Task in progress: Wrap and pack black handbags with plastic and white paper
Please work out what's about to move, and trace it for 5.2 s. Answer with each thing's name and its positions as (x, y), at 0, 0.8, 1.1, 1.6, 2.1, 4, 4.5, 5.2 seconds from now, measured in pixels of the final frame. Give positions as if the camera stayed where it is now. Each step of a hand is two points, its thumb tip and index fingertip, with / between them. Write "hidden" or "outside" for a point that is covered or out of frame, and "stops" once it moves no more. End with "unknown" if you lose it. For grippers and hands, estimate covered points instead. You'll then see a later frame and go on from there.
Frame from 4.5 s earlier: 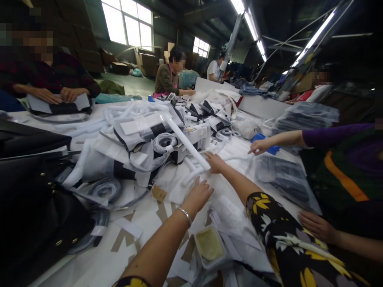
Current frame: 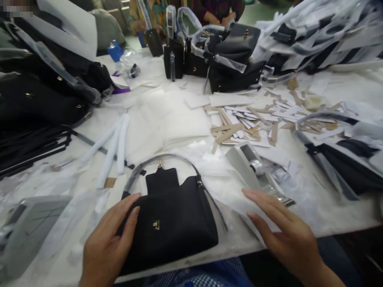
black handbag: (168, 222) outside (146, 245) (153, 241) (137, 245) hidden (146, 245) (150, 239)
thin white paper sheet: hidden hidden hidden hidden hidden (148, 134) (129, 205) (146, 235)
left hand: (137, 214)/(139, 197) outside/(84, 270) (141, 268)/(153, 258) (146, 263)/(165, 263) (144, 263)/(161, 264) unknown
right hand: (251, 211)/(246, 192) outside/(186, 254) (183, 264)/(156, 246) (178, 277)/(166, 247) (144, 259)/(141, 249) (137, 134)/(139, 132) (153, 232)/(150, 223) (177, 272)/(150, 250)

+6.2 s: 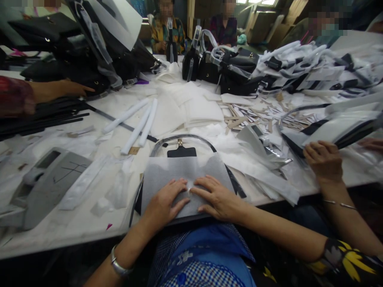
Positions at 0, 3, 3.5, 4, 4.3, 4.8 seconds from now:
black handbag: (183, 183) (182, 167) (183, 167) (183, 180) (186, 181) (186, 180)
thin white paper sheet: (183, 182) (183, 172) (184, 171) (187, 184) stops
right hand: (197, 211)/(190, 191) (196, 166)/(192, 163) (194, 167)/(186, 161) (194, 167)/(184, 159) (196, 166)/(190, 158) (239, 97)/(241, 92)

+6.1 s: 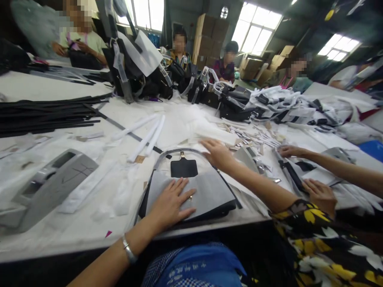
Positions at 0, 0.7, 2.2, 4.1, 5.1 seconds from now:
folded white foam sheet: hidden hidden hidden (207, 131) (191, 195)
left hand: (193, 209)/(196, 189) (192, 211)/(195, 190) (190, 212)/(196, 205) unknown
right hand: (204, 152)/(199, 143) (185, 161)/(185, 155) (199, 198)/(187, 192) (214, 140)/(209, 130) (203, 210)/(191, 198)

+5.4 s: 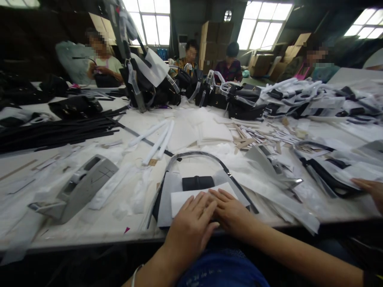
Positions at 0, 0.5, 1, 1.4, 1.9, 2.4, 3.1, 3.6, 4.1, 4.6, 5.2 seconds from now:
black handbag: (199, 199) (202, 199) (199, 200) (196, 200) (202, 194) (202, 195) (201, 198) (202, 198) (196, 209) (196, 184) (191, 177)
thin white paper sheet: (194, 201) (193, 199) (192, 200) (190, 200) (196, 190) (196, 192) (194, 199) (195, 194) (187, 204) (170, 198) (165, 188)
folded white foam sheet: (200, 200) (206, 202) (204, 201) (202, 200) (211, 195) (207, 195) (204, 198) (200, 200) (196, 202) hidden hidden
white foam tube: (166, 140) (166, 140) (160, 135) (250, 169) (234, 263) (228, 215) hidden hidden (245, 211) (203, 181) (196, 174)
right hand: (214, 217)/(201, 203) (193, 167)/(184, 165) (164, 137)/(158, 136) (260, 191)/(242, 181) (255, 276)/(238, 256) (204, 225)/(197, 221) (229, 213)/(220, 206) (248, 223)/(246, 205) (240, 211)/(235, 199) (261, 179)/(253, 176) (251, 162)/(247, 162)

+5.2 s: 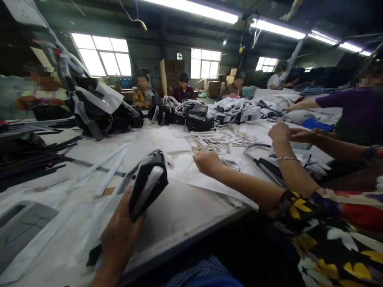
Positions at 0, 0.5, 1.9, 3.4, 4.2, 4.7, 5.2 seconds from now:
black handbag: (142, 191) (150, 193) (152, 214) (152, 215) (152, 214) (152, 213) (156, 211)
thin white paper sheet: (111, 211) (115, 219) (143, 218) (145, 217) (145, 216) (146, 212) (150, 211)
white foam tube: (148, 187) (158, 190) hidden hidden hidden hidden hidden
clear plastic strip: (191, 163) (198, 232) (176, 196) (182, 212) (183, 211) (182, 215) (189, 228)
left hand: (141, 205)/(129, 186) (147, 208)/(140, 187) (162, 226)/(173, 209) (180, 236)/(187, 221) (178, 240)/(187, 225) (183, 233)/(182, 209) (179, 220)/(183, 208)
right hand: (198, 164)/(196, 165) (176, 218)/(172, 200) (157, 176)/(161, 173) (190, 202)/(180, 203) (171, 190)/(168, 190) (202, 237)/(191, 232) (205, 256)/(196, 258)

